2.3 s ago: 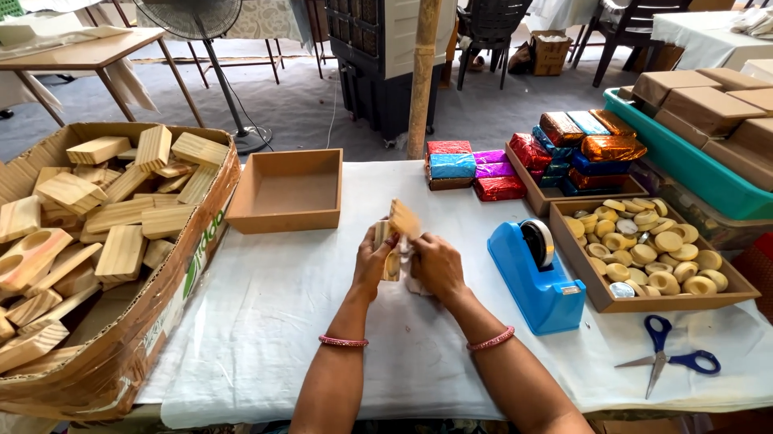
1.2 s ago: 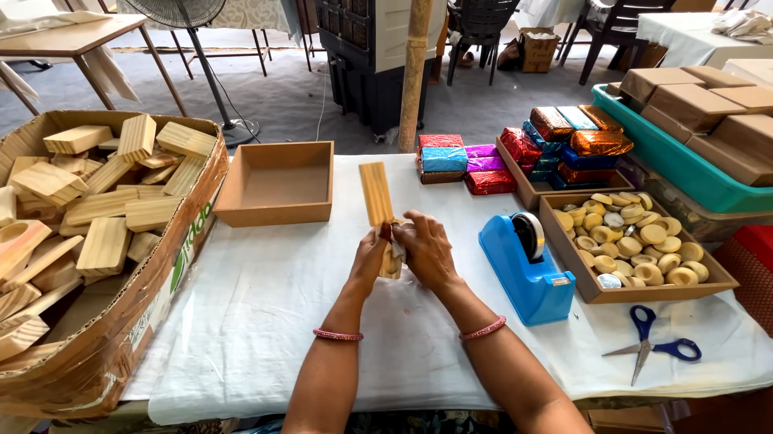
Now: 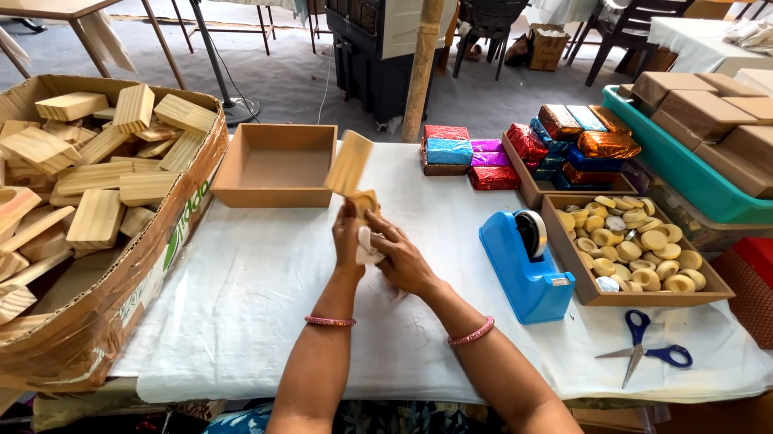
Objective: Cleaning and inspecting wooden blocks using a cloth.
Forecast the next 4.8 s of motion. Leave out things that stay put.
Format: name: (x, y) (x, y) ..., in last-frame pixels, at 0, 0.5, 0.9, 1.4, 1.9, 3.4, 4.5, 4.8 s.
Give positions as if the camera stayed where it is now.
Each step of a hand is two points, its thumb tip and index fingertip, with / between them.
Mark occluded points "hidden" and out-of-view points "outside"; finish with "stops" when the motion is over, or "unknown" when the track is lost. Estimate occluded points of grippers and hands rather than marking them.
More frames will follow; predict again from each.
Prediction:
wooden block with swivel lid: (360, 199) (394, 220) (354, 202) (368, 201) (391, 211) (396, 228) (378, 217) (397, 240)
pale pinkish-white cloth: (371, 248) (414, 219) (376, 241) (366, 235) (405, 224) (402, 221) (403, 238) (432, 200)
left hand: (353, 202)/(364, 199) (385, 216)/(402, 223) (356, 203)/(349, 203) (374, 211)/(386, 209) (414, 249)/(394, 221) (397, 223)/(397, 214) (368, 205)/(374, 192) (399, 225)/(404, 210)
right hand: (379, 257)/(366, 226) (414, 209)/(412, 200) (390, 256)/(372, 221) (367, 257)/(362, 222) (419, 222)/(417, 220) (413, 225)/(412, 215) (409, 230)/(406, 221) (444, 204)/(448, 184)

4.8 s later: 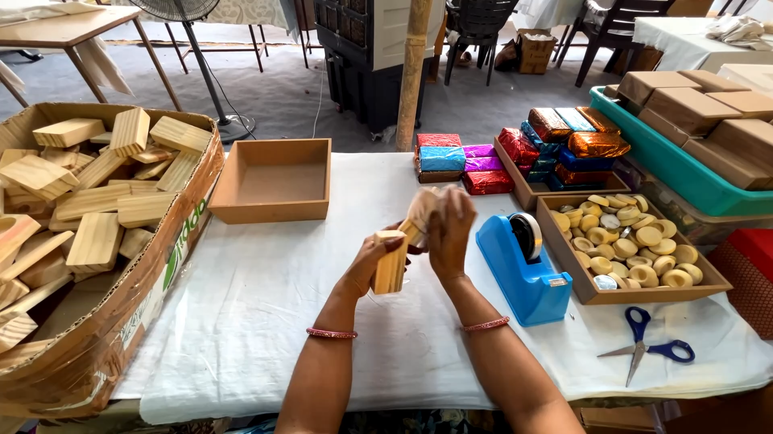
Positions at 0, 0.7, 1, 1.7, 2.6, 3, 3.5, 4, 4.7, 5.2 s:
wooden block with swivel lid: (394, 251) (371, 230) (366, 211) (367, 228) (357, 221) (378, 234) (384, 232) stops
pale pinkish-white cloth: (426, 210) (398, 247) (380, 232) (392, 265) (378, 248) (397, 249) (399, 237) (410, 221) (423, 231) (430, 224)
left hand: (395, 236)/(400, 221) (363, 219)/(368, 203) (338, 216)/(376, 210) (355, 224)/(360, 197) (326, 218)/(355, 205) (376, 246)/(369, 204) (388, 251)/(383, 205) (386, 242)/(390, 231) (372, 240)/(379, 214) (402, 246)/(365, 207)
right hand: (438, 213)/(442, 194) (402, 243)/(398, 229) (370, 267)/(361, 245) (389, 248)/(385, 233) (373, 277)/(360, 272) (403, 248)/(397, 241) (400, 234)/(396, 222) (407, 232)/(410, 209) (443, 212)/(428, 215) (419, 221)/(429, 213)

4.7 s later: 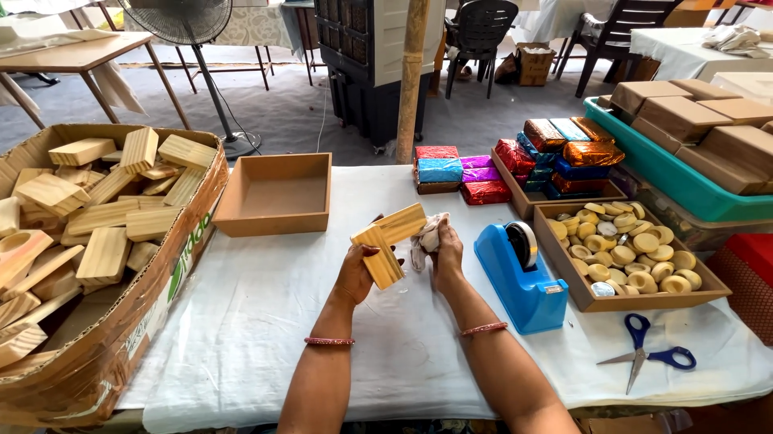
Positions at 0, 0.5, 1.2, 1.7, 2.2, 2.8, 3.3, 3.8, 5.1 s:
wooden block with swivel lid: (385, 245) (389, 243) (378, 244) (382, 249) (380, 246) (382, 249) (385, 258) (385, 261) (387, 264)
pale pinkish-white cloth: (426, 239) (433, 231) (396, 237) (382, 245) (398, 235) (397, 239) (409, 235) (407, 235) (404, 216)
left hand: (376, 248)/(382, 223) (406, 254)/(369, 216) (390, 252)/(383, 218) (399, 251)/(387, 223) (389, 250)/(369, 214) (370, 231)/(377, 226) (373, 232)/(386, 233) (379, 236)/(391, 237) (382, 238)/(393, 238)
right hand: (445, 220)/(430, 223) (421, 229)/(431, 221) (393, 257)/(400, 229) (384, 262)/(386, 232) (381, 252)/(398, 230) (393, 259)/(383, 240) (410, 242)/(411, 225) (404, 248)/(404, 225) (399, 245)/(399, 217)

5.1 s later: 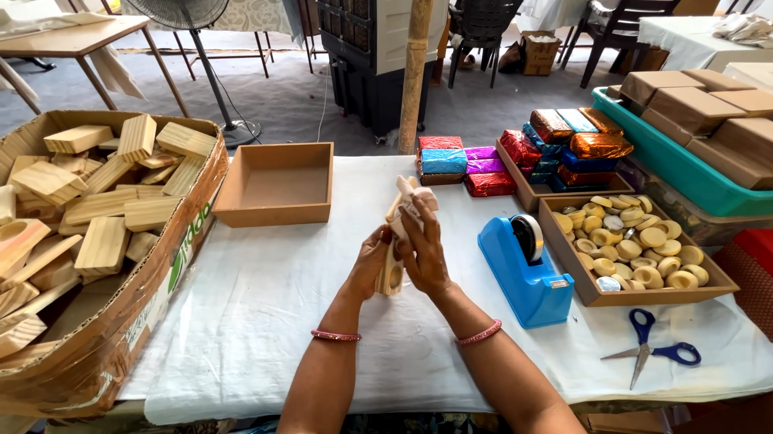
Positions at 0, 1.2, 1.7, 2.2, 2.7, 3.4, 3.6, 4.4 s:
wooden block with swivel lid: (390, 256) (387, 240) (384, 243) (381, 240) (364, 235) stops
pale pinkish-white cloth: (409, 207) (400, 246) (396, 238) (399, 265) (383, 281) (385, 287) (397, 282) (390, 272)
left hand: (386, 229)/(397, 229) (390, 228)/(376, 206) (372, 223)/(383, 224) (374, 221)/(383, 222) (351, 219)/(364, 215) (365, 223)/(367, 221) (370, 226)/(375, 222) (381, 229)/(366, 213)
right hand: (404, 236)/(404, 208) (392, 247)/(386, 229) (389, 249)/(391, 239) (403, 241)/(403, 240) (381, 270)/(380, 258) (382, 275)/(379, 266) (393, 265)/(392, 262) (390, 272)/(392, 266)

